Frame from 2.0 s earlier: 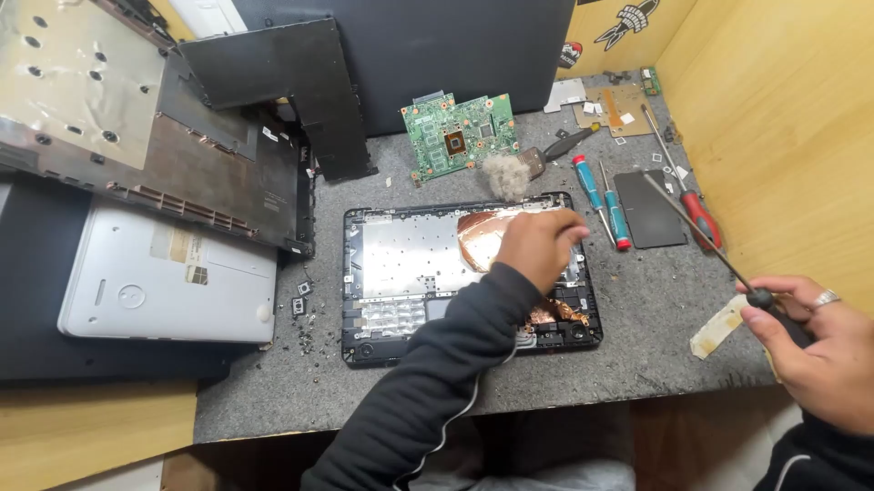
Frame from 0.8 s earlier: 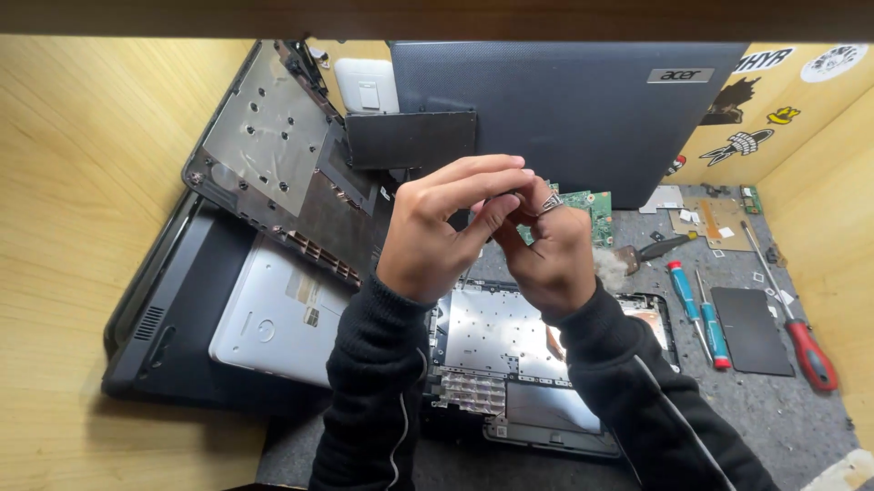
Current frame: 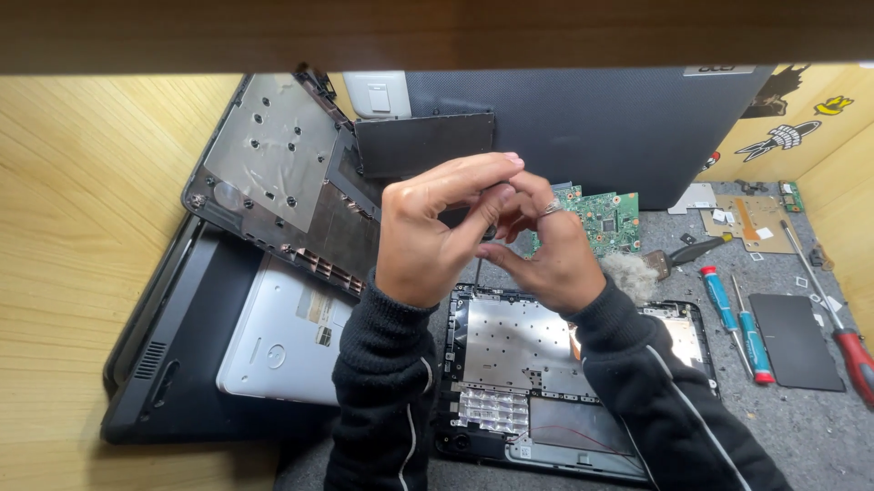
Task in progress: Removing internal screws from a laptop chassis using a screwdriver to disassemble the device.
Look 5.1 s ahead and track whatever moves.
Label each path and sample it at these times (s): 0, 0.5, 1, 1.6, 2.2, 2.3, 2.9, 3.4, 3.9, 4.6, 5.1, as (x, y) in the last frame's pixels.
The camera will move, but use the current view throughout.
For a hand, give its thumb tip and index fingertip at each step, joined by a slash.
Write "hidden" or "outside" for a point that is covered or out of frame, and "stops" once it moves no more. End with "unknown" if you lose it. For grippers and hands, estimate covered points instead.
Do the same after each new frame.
long black-handled screwdriver: (485, 229) (480, 229) (482, 233) (487, 225) (483, 226) (483, 226) (478, 210) (483, 211) (486, 210) (434, 209) (481, 276)
left hand: (507, 188)/(520, 170) (502, 180)/(511, 164) (500, 176)/(509, 160) (491, 183)/(517, 157) (491, 176)/(516, 147) (497, 179)/(517, 142) (492, 177)/(503, 139) (508, 187)/(513, 148) (506, 192)/(523, 146) (432, 168)/(426, 131) (495, 205)/(493, 177)
right hand: (476, 251)/(497, 183) (471, 271)/(476, 277) (471, 271)/(483, 278) (473, 270)/(489, 278) (471, 271)/(474, 281) (470, 268)/(477, 279) (467, 272)/(466, 265) (467, 274)/(473, 265) (472, 276)/(473, 267) (483, 271)/(470, 250) (698, 299)/(691, 278)

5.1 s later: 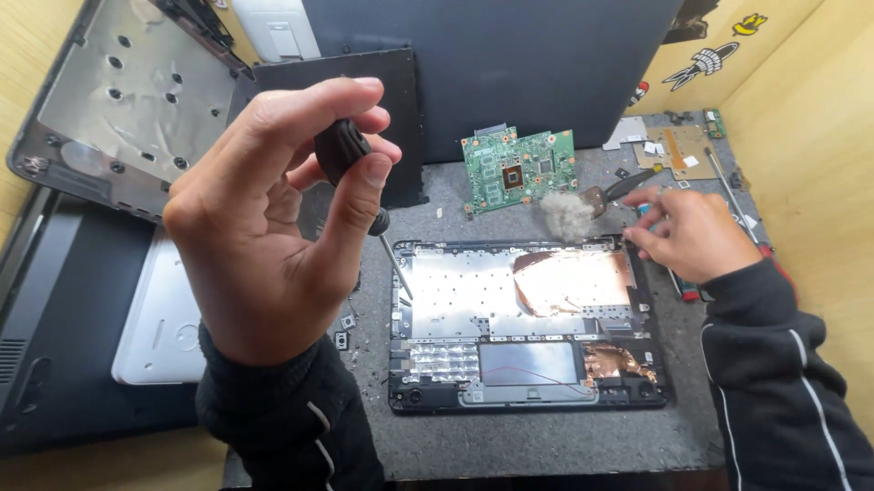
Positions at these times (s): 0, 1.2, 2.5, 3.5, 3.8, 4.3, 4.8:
long black-handled screwdriver: (377, 221) (363, 244) (366, 253) (356, 262) (374, 267) (364, 233) hidden
left hand: (383, 137)/(373, 101) (384, 218)/(351, 211) (397, 263)/(398, 251) (336, 252)/(370, 224) (373, 212)/(401, 252) (339, 183)/(386, 197) (354, 176)/(384, 213)
right hand: (633, 231)/(625, 212) (377, 293)/(389, 296) (387, 305)/(387, 311) (384, 313)/(390, 314) (381, 304)/(382, 311) (398, 296)/(399, 308) (396, 298)/(400, 305)

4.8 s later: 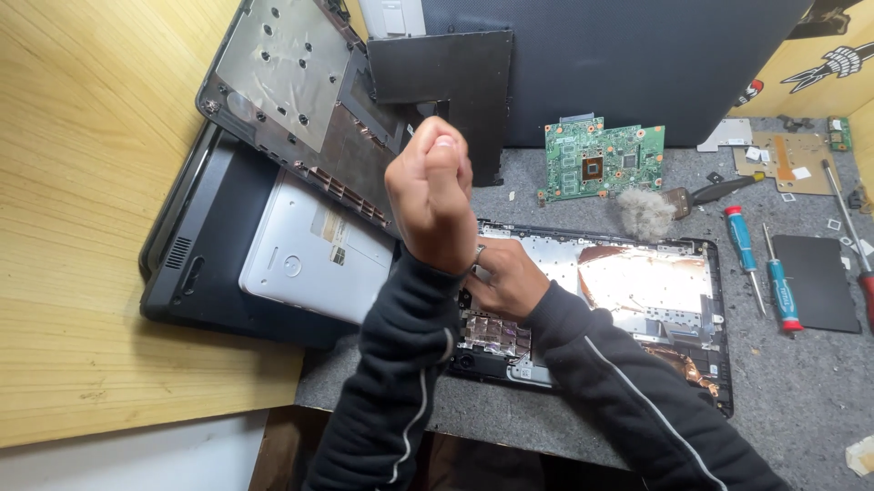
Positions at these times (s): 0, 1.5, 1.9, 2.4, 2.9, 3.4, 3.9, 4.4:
long black-handled screwdriver: hidden (433, 202) (460, 210) (468, 206) (447, 183) (435, 204) (459, 203) (482, 203)
left hand: (448, 141)/(468, 177) (421, 148)/(446, 186) (485, 152)/(484, 193) (506, 159)/(516, 171) (450, 139)/(474, 167) (463, 154)/(460, 134) (455, 149)/(487, 177) (483, 168)/(523, 182)

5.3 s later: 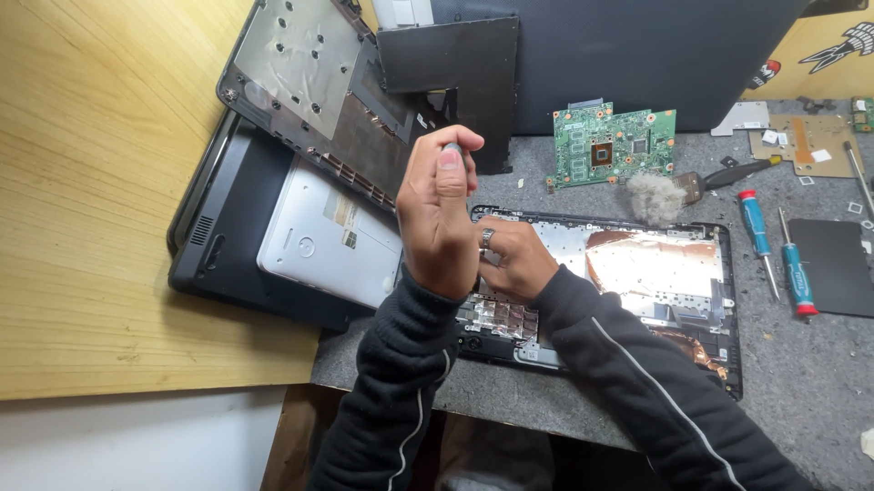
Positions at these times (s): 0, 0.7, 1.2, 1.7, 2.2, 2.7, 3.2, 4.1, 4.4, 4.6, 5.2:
long black-handled screwdriver: (457, 177) (447, 182) (439, 193) (458, 194) (446, 204) (449, 205) (449, 209) (499, 162) (680, 86) outside outside
left hand: (442, 150)/(481, 147) (469, 146)/(450, 135) (467, 159)/(435, 128) (490, 176)/(477, 137) (478, 174)/(471, 149) (478, 179)/(470, 159) (469, 190)/(470, 157) (467, 274)/(470, 270) (465, 273)/(465, 269) (468, 274)/(461, 275) (469, 281)/(463, 286)
right hand: (461, 252)/(467, 259) (458, 249)/(460, 251) (458, 255)/(449, 249) (461, 254)/(454, 253) (460, 255)/(451, 250) (458, 259)/(451, 251) (459, 260)/(448, 251) (486, 224)/(479, 215) (580, 188)/(578, 177) (813, 146)/(811, 140) (858, 168)/(856, 157)

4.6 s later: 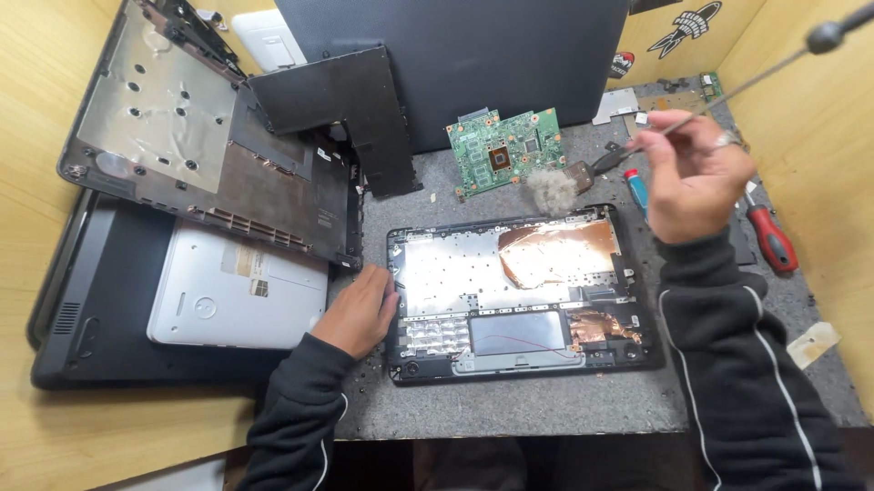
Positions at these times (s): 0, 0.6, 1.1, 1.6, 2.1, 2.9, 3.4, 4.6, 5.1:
long black-handled screwdriver: (823, 38) (848, 67) (839, 65) (830, 64) (831, 61) (372, 210) (371, 227) (349, 242) (381, 219)
left hand: (395, 295)/(389, 297) (397, 302)/(391, 307) (382, 301)/(389, 304) (389, 295)/(386, 301) (386, 303)/(387, 303) (399, 307)/(390, 300) (399, 307)/(393, 302) (358, 234)/(305, 200) (372, 284)/(376, 268)
right hand: (650, 128)/(647, 123) (699, 139)/(696, 130) (693, 139)/(691, 129) (687, 140)/(686, 129) (688, 140)/(684, 132) (385, 271)/(380, 263) (387, 277)/(379, 272) (380, 282)/(365, 276) (385, 268)/(369, 261)

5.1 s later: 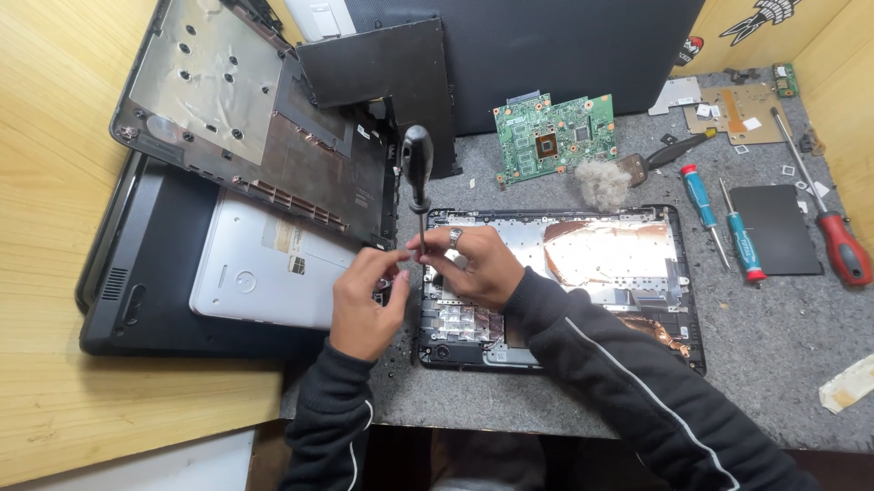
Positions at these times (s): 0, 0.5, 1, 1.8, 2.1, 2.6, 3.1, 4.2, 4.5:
long black-handled screwdriver: (419, 203) (428, 185) (476, 149) (793, 48) (788, 48) (790, 49) (784, 53) (794, 46) (731, 76)
left hand: (405, 270)/(411, 254) (425, 282)/(428, 279) (435, 281)/(425, 280) (416, 277)/(418, 283) (429, 279)/(416, 283) (431, 279)/(415, 288) (419, 280)/(416, 286) (602, 294)/(585, 296) (724, 294)/(715, 254)
right hand: (420, 254)/(405, 246) (429, 247)/(416, 234) (473, 234)/(462, 209) (806, 151)/(793, 137) (806, 152)/(796, 138) (807, 153)/(798, 137) (803, 153)/(795, 138) (813, 148)/(805, 132) (788, 155)/(779, 145)

